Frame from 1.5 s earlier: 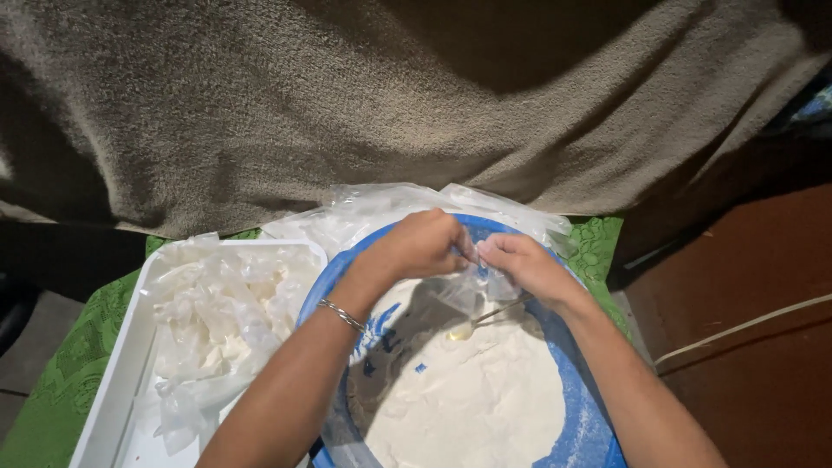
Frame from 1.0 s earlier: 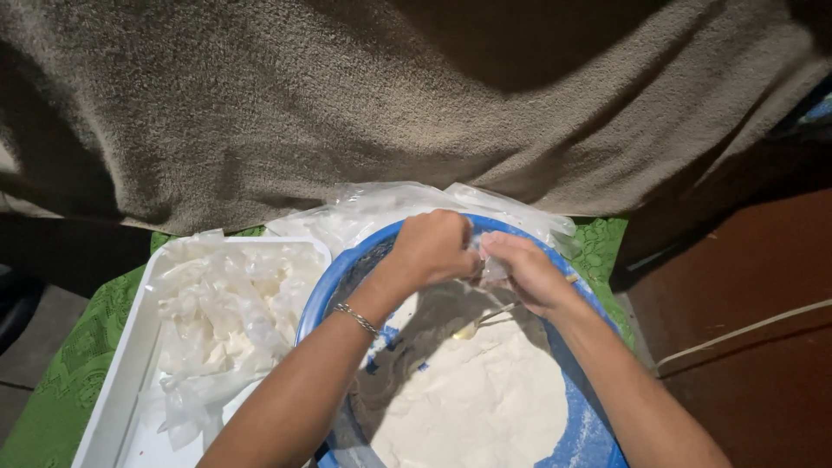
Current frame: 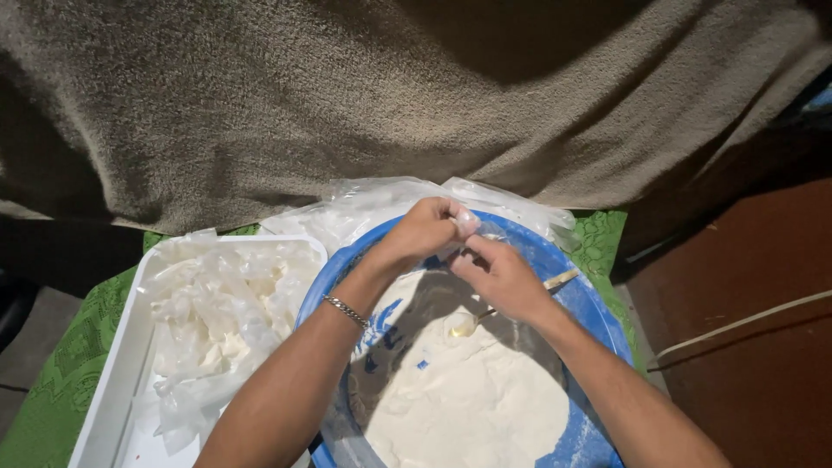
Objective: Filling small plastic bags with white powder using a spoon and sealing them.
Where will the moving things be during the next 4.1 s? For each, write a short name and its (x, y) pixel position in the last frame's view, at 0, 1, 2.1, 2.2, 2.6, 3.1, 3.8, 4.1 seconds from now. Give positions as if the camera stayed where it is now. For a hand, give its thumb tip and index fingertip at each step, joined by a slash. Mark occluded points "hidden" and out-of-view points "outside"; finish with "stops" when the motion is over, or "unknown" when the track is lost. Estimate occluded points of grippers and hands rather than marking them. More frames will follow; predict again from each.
small clear plastic bag: (462, 237) (483, 236) (490, 246) (490, 241) (482, 241) (373, 237) hidden hidden
left hand: (472, 230)/(475, 229) (485, 215)/(494, 211) (482, 221)/(494, 209) (476, 216)/(482, 198) (461, 202)/(471, 194) (360, 201)/(368, 182) (213, 348)/(232, 319) (398, 184)/(392, 173)
right hand: (453, 261)/(460, 269) (488, 221)/(495, 223) (490, 241)/(486, 229) (482, 236)/(476, 224) (474, 236)/(482, 233) (481, 233)/(480, 216) (466, 248)/(462, 244) (462, 262)/(464, 254)

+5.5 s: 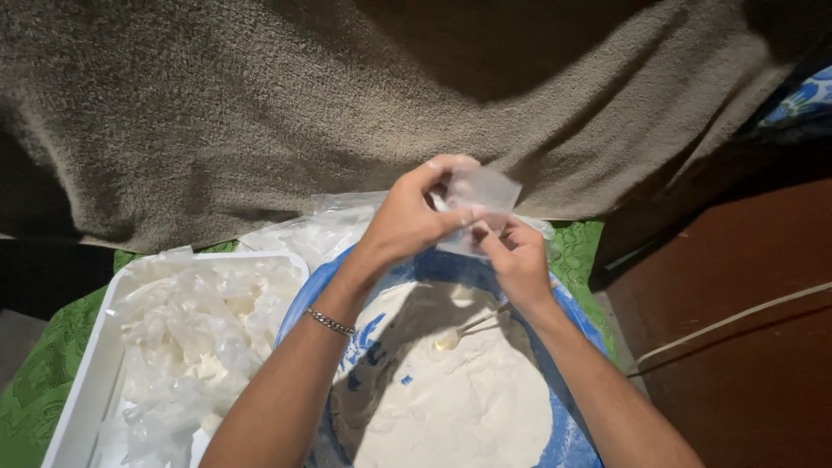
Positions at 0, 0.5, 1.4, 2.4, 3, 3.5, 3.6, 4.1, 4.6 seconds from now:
small clear plastic bag: (473, 208) (455, 234) (446, 262) (427, 266) (428, 267) (436, 261) (436, 264) (449, 296) (447, 283)
gold metal spoon: (482, 321) (482, 321) (476, 322) (446, 301) (454, 300) (479, 298) (481, 301) (507, 275) (521, 263)
left hand: (475, 215)/(475, 162) (464, 207)/(466, 193) (457, 252)/(455, 245) (426, 256)/(423, 245) (427, 258)/(425, 250) (433, 251)/(431, 259) (428, 264)/(431, 261) (445, 277)/(446, 273) (437, 295)/(436, 269)
right hand: (477, 230)/(473, 235) (416, 311)/(406, 303) (480, 323)/(488, 319) (448, 305)/(459, 304) (463, 303)/(482, 298) (486, 300)/(500, 302) (491, 303)/(501, 305) (519, 284)/(526, 283) (525, 270)/(536, 276)

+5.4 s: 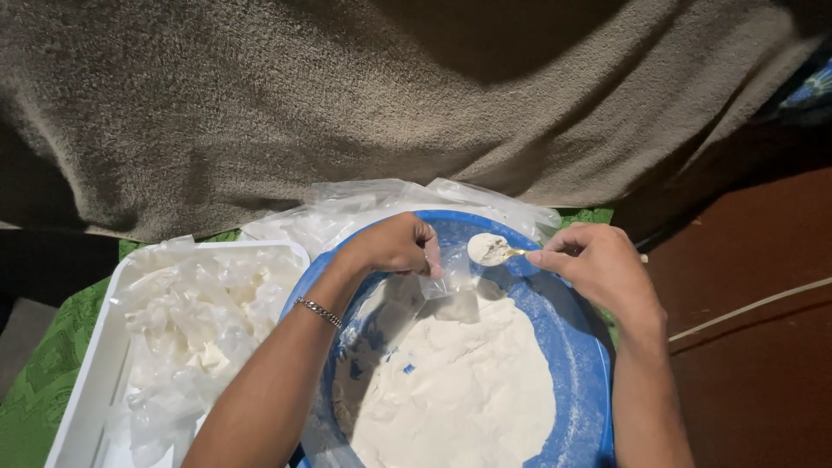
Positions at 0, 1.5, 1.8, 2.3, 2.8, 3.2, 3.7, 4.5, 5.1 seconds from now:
small clear plastic bag: (443, 274) (444, 259) (442, 259) (448, 264) (454, 269) (454, 270) (450, 247) (452, 213) (469, 203)
gold metal spoon: (524, 252) (525, 249) (521, 255) (519, 262) (516, 262) (501, 257) (516, 231) (459, 333) (459, 333)
left hand: (427, 272)/(434, 268) (444, 236)/(439, 254) (444, 236)/(439, 255) (450, 235)/(443, 254) (457, 245)/(454, 261) (458, 259)/(461, 266) (453, 240)/(459, 245) (442, 175)/(460, 171) (459, 192)/(465, 168)
right hand: (533, 259)/(541, 260) (536, 258)/(542, 255) (534, 263)/(538, 263) (536, 270)/(539, 269) (526, 269)/(534, 268) (504, 260)/(519, 258) (523, 235)/(540, 238) (464, 303)/(469, 292) (464, 223)/(470, 231)

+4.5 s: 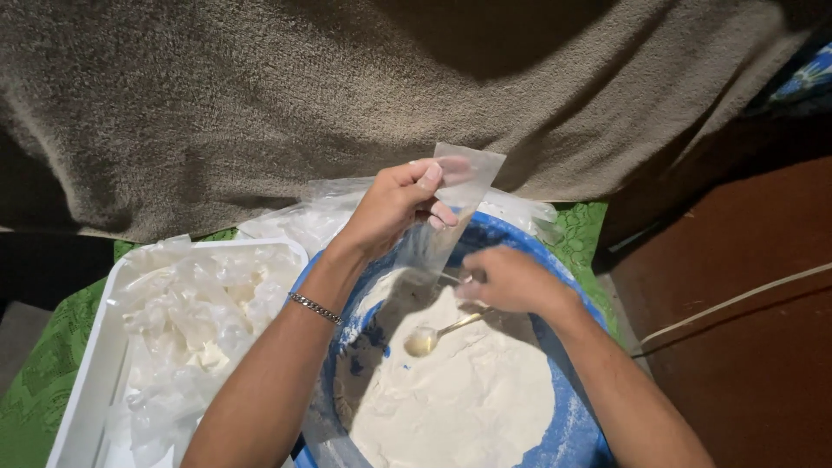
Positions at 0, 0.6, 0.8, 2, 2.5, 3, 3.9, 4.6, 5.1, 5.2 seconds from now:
small clear plastic bag: (449, 208) (465, 198) (473, 194) (458, 211) (464, 217) (470, 214) (477, 211) (447, 228) (460, 234) (461, 234)
left hand: (438, 170)/(456, 166) (456, 187)/(461, 163) (462, 226)/(452, 203) (451, 215)/(441, 209) (461, 201)/(463, 183) (464, 213)/(458, 204) (491, 216)/(494, 204) (439, 202)/(444, 192) (457, 232)/(465, 225) (458, 231)/(466, 226)
right hand: (462, 297)/(467, 287) (460, 219)/(466, 226) (474, 221)/(482, 232) (474, 216)/(477, 222) (473, 222)/(480, 235) (469, 222)/(468, 223) (477, 211)/(487, 233) (453, 250)/(460, 253) (464, 246)/(463, 231) (460, 236)/(467, 235)

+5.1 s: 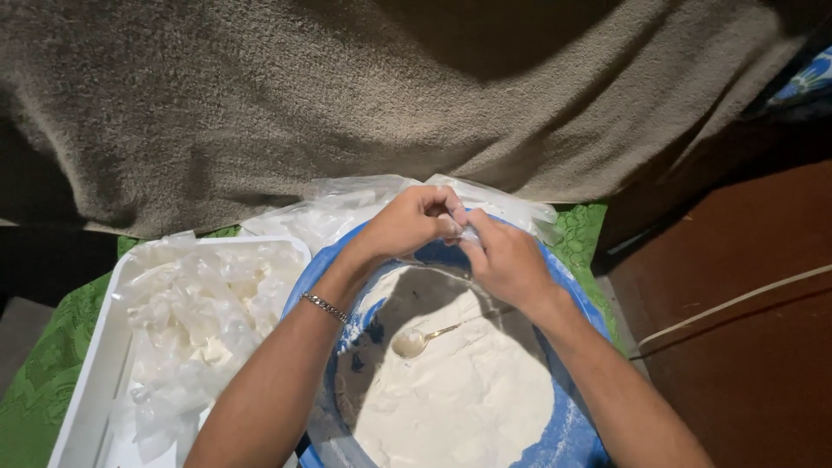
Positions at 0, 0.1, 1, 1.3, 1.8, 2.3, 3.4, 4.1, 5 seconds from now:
small clear plastic bag: (460, 231) (461, 232) (474, 259) (467, 259) (448, 286) (472, 257) (447, 227) (463, 236) (477, 255)
left hand: (458, 229)/(466, 223) (458, 229)/(466, 224) (476, 231)/(483, 204) (479, 231)/(484, 215) (461, 265)/(466, 257) (467, 247)/(450, 246) (454, 226)/(459, 223) (476, 237)/(476, 224) (476, 228)/(488, 207)
right hand: (464, 244)/(464, 229) (461, 234)/(468, 233) (480, 221)/(476, 225) (473, 232)/(467, 238) (470, 251)/(476, 266) (463, 236)/(461, 244) (452, 246)/(452, 252) (471, 222)/(476, 223) (483, 223)/(465, 214)

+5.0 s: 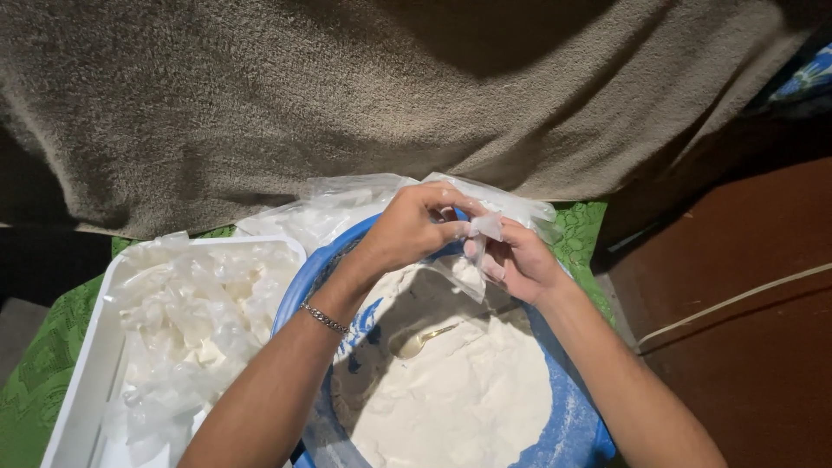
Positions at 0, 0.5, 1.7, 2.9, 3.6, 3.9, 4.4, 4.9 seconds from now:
small clear plastic bag: (474, 257) (470, 243) (454, 234) (231, 371) hidden hidden hidden hidden
small clear plastic bag: hidden hidden hidden hidden hidden hidden (386, 188) (437, 185)
left hand: (473, 230)/(486, 209) (457, 211)/(460, 194) (440, 189)/(455, 156) (251, 318)/(249, 314) (467, 247)/(464, 239) (425, 258)/(426, 250) (372, 185)/(376, 165) (395, 166)/(385, 165)
right hand: (481, 224)/(463, 215) (473, 227)/(464, 220) (456, 238)/(455, 208) (453, 246)/(446, 239) (454, 315)/(463, 311) (457, 324)/(461, 320) (441, 305)/(449, 300) (445, 245)/(456, 262)

